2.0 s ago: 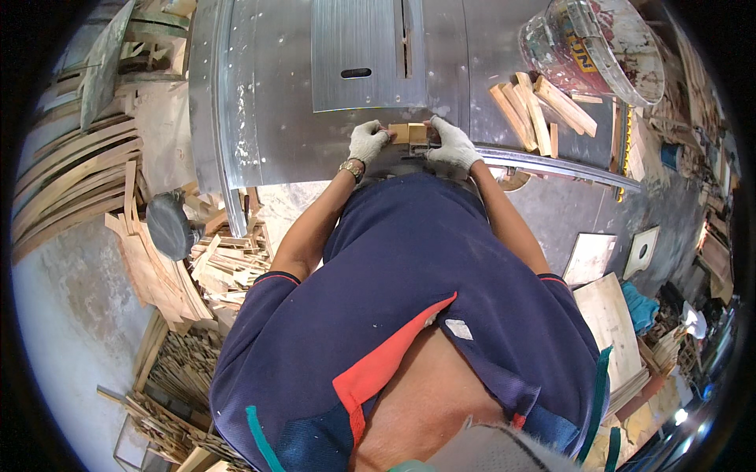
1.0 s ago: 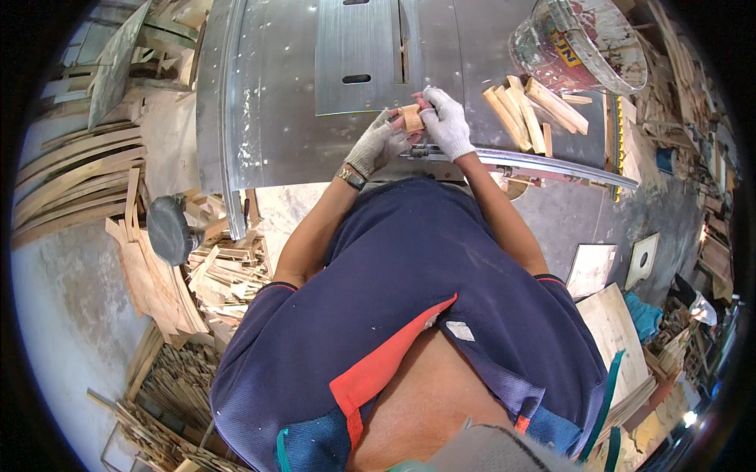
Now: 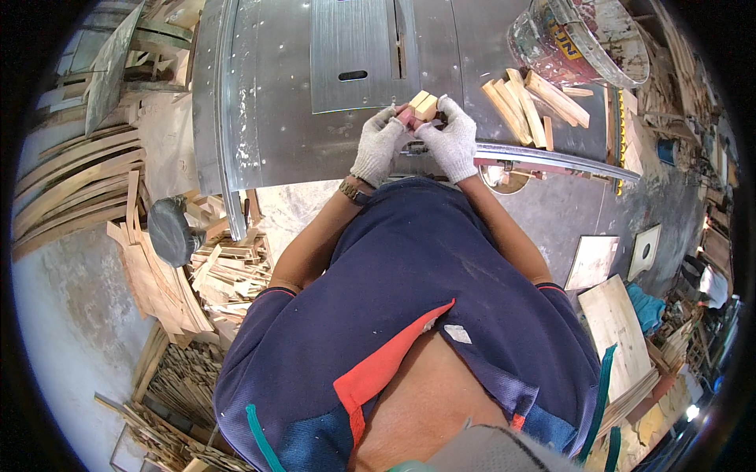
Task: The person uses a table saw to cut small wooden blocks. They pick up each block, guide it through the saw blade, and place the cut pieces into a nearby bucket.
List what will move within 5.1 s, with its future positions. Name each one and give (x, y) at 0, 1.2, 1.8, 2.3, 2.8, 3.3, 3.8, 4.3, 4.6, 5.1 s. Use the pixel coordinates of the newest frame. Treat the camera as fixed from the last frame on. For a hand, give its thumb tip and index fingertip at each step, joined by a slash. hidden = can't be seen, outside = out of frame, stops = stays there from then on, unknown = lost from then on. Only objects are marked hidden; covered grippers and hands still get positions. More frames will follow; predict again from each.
pinkish wooden stick: (553, 100) (558, 99) (465, 98) (372, 122) (380, 131) (378, 118) (373, 60) (373, 47) (371, 41) (366, 51)
sliding saw table with metal fence: (526, 156) (526, 156) (526, 156) (526, 156) (526, 155) (527, 142) (525, 86) (524, 75) (523, 69) (522, 79)
left hand: (403, 112)/(409, 107) (366, 116)/(373, 109) (345, 136)/(347, 127) (367, 136)/(365, 114) (370, 141)/(372, 123) (370, 125)/(371, 108) (368, 68)/(366, 52) (367, 55)/(365, 38) (366, 49)/(364, 33) (362, 57)/(362, 41)
right hand: (410, 122)/(427, 115) (602, 99)/(605, 103) (488, 109)/(485, 95) (450, 118)/(445, 101) (428, 156)/(421, 120) (428, 142)/(421, 108) (423, 78)/(417, 50) (423, 62)/(415, 38) (422, 55)/(414, 31) (411, 65)/(414, 42)

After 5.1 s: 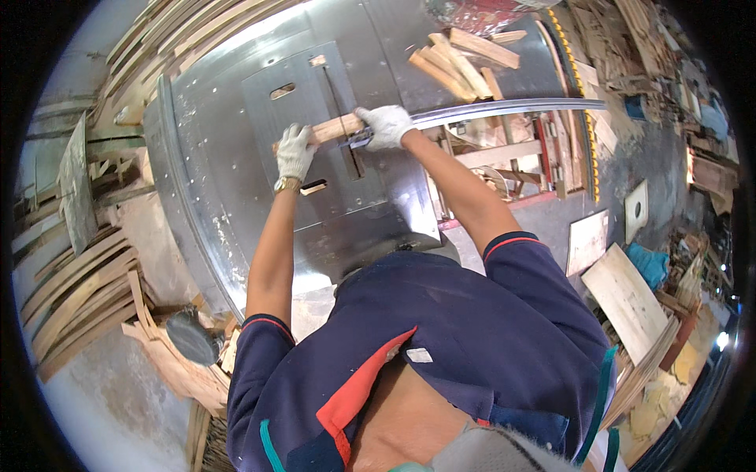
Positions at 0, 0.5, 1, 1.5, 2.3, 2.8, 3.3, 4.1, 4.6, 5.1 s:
pinkish wooden stick: (317, 135) (341, 204) (341, 208) (360, 217) (348, 179) (333, 136) (326, 121) (339, 169) (348, 210) (361, 210)
small cut wooden block: (352, 122) (377, 198) (544, 64) hidden hidden hidden hidden hidden hidden hidden
small cut wooden block: hidden hidden hidden hidden hidden hidden (351, 112) (367, 162) (388, 186) hidden
sliding saw table with metal fence: (478, 111) (499, 181) (499, 181) (500, 187) (493, 157) (483, 117) (477, 102) (488, 150) (497, 203) (497, 203)
left hand: (315, 144)/(309, 128) (338, 210)/(334, 197) (333, 222)/(328, 207) (350, 228)/(347, 213) (337, 190)/(334, 175) (323, 148)/(319, 133) (319, 134)/(313, 118) (332, 179)/(328, 165) (341, 227)/(334, 207) (347, 220)/(344, 207)
right hand: (365, 145)/(362, 115) (387, 206)/(383, 186) (516, 108)/(517, 98) (406, 229)/(390, 198) (395, 193)/(377, 161) (380, 149)/(365, 118) (375, 131)/(359, 102) (389, 185)/(373, 151) (398, 185)/(392, 176) (413, 192)/(406, 169)

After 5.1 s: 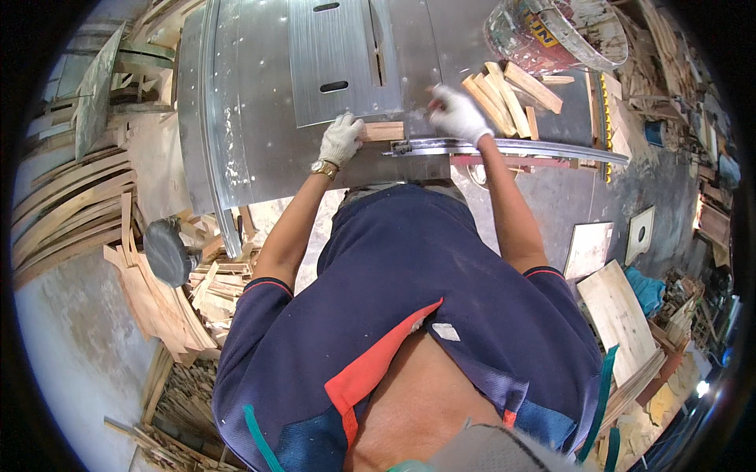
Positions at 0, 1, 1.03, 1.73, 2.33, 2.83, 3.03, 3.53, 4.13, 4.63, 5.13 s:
pinkish wooden stick: (376, 132) (373, 84) (374, 82) (370, 47) (366, 44) (374, 97) (376, 124) (369, 134) (388, 133) (386, 116) (379, 68)
small cut wooden block: hidden hidden hidden hidden (388, 41) (397, 93) (398, 122) (481, 33) hidden hidden hidden
sliding saw table with metal fence: (512, 147) (509, 97) (508, 93) (503, 55) (500, 52) (514, 108) (513, 135) (515, 149) (513, 147) (512, 128) (505, 79)
left hand: (358, 141)/(359, 125) (359, 97)/(359, 81) (359, 94)/(358, 79) (358, 58)/(355, 45) (356, 55)/(355, 41) (363, 107)/(364, 88) (364, 134)/(365, 115) (352, 144)/(352, 126) (372, 146)/(371, 129) (367, 127)/(366, 112) (363, 80)/(361, 68)
right hand: (432, 114)/(429, 93) (408, 107)/(400, 76) (407, 103)/(400, 73) (404, 62)/(397, 38) (403, 60)/(396, 36) (413, 115)/(404, 85) (411, 138)/(405, 109) (492, 51)/(492, 43) (416, 157)/(408, 121) (414, 139)/(405, 107) (408, 89)/(400, 61)

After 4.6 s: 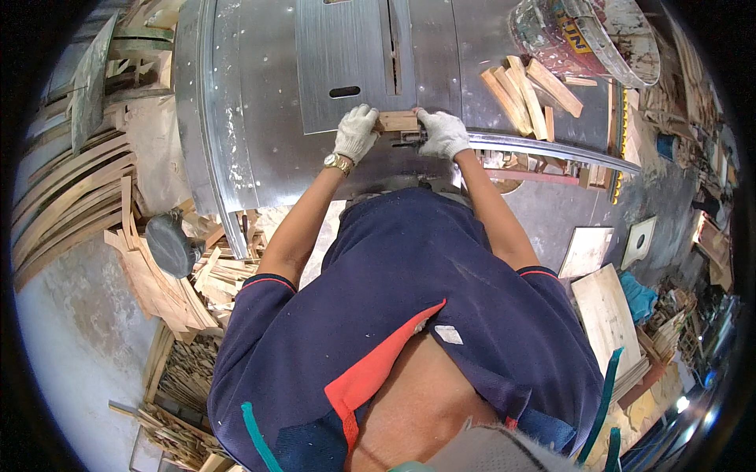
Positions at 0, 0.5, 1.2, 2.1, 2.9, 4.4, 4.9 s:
pinkish wooden stick: (396, 120) (391, 67) (389, 42) (383, 47) (386, 145) (404, 139) (403, 85)
small cut wooden block: hidden hidden hidden (403, 43) (405, 144) hidden hidden
sliding saw table with metal fence: (526, 145) (526, 94) (525, 65) (527, 69) (528, 173) (524, 163) (526, 112)
left hand: (375, 130)/(375, 115) (373, 79)/(371, 65) (372, 53)/(368, 40) (371, 59)/(369, 47) (372, 154)/(375, 133) (385, 148)/(384, 131) (326, 123)/(309, 109)
right hand: (423, 147)/(417, 112) (421, 94)/(414, 60) (420, 64)/(413, 36) (417, 68)/(412, 39) (413, 136)/(415, 132) (420, 164)/(415, 129) (415, 113)/(413, 77)

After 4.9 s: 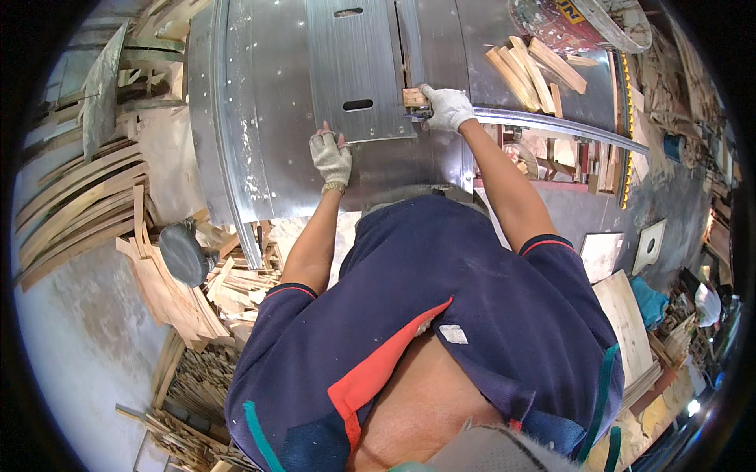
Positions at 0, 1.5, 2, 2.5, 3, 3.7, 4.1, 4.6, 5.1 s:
pinkish wooden stick: (415, 98) (408, 44) (414, 94) (413, 168) (436, 130) hidden hidden hidden hidden
pale wooden stick: (536, 74) (536, 74) (536, 74) (536, 74) (536, 74) (518, 114) (383, 138) (382, 144) (390, 162)
sliding saw table with metal fence: (535, 122) (531, 66) (539, 116) (535, 180) stops
left hand: (340, 136)/(323, 122) (343, 144)/(325, 129) (338, 136)/(321, 122) (333, 144)/(317, 136) (342, 158)/(330, 148) (330, 171)/(317, 162) (369, 169)/(355, 146) (370, 156)/(371, 138) (378, 173)/(380, 155)
right hand: (427, 126)/(424, 90) (420, 67)/(418, 39) (421, 121)/(423, 90) (418, 163)/(418, 158) (452, 130)/(447, 133) (517, 147)/(524, 139) (429, 132)/(429, 121) (453, 177)/(450, 149) (437, 185)/(429, 152)

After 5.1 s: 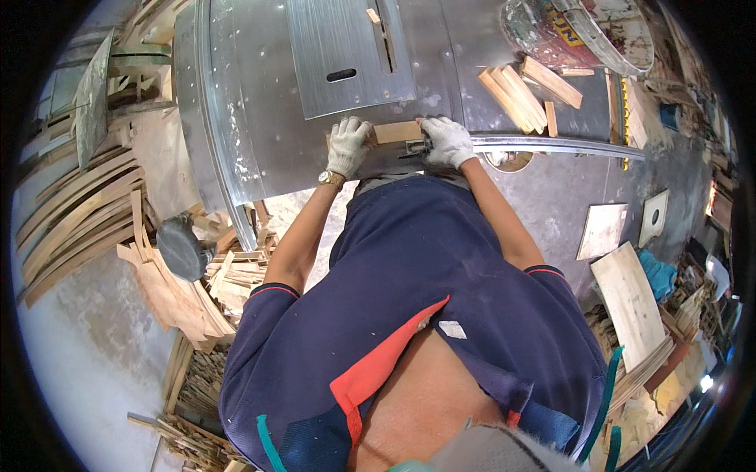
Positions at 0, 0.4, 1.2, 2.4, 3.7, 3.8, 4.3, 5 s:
pale wooden stick: (380, 133) (374, 108) (363, 45) (319, 32) (355, 136) (356, 134) (355, 127) (346, 128)
small cut wooden block: hidden hidden hidden (390, 17) (420, 82) (437, 63) hidden hidden
sliding saw table with metal fence: (532, 144) (531, 118) (521, 51) (514, 26) (531, 137) stops
left hand: (369, 146)/(369, 127) (363, 120)/(360, 101) (354, 59)/(348, 43) (324, 39)/(311, 32) (362, 143)/(348, 130) (359, 146)/(345, 133) (359, 139)/(342, 126) (332, 149)/(324, 133)
right hand: (430, 152)/(419, 119) (428, 127)/(416, 94) (417, 60)/(405, 33) (411, 35)/(399, 12) (434, 97)/(431, 85) (458, 70)/(453, 56) (384, 131)/(385, 123) (464, 151)/(466, 157)

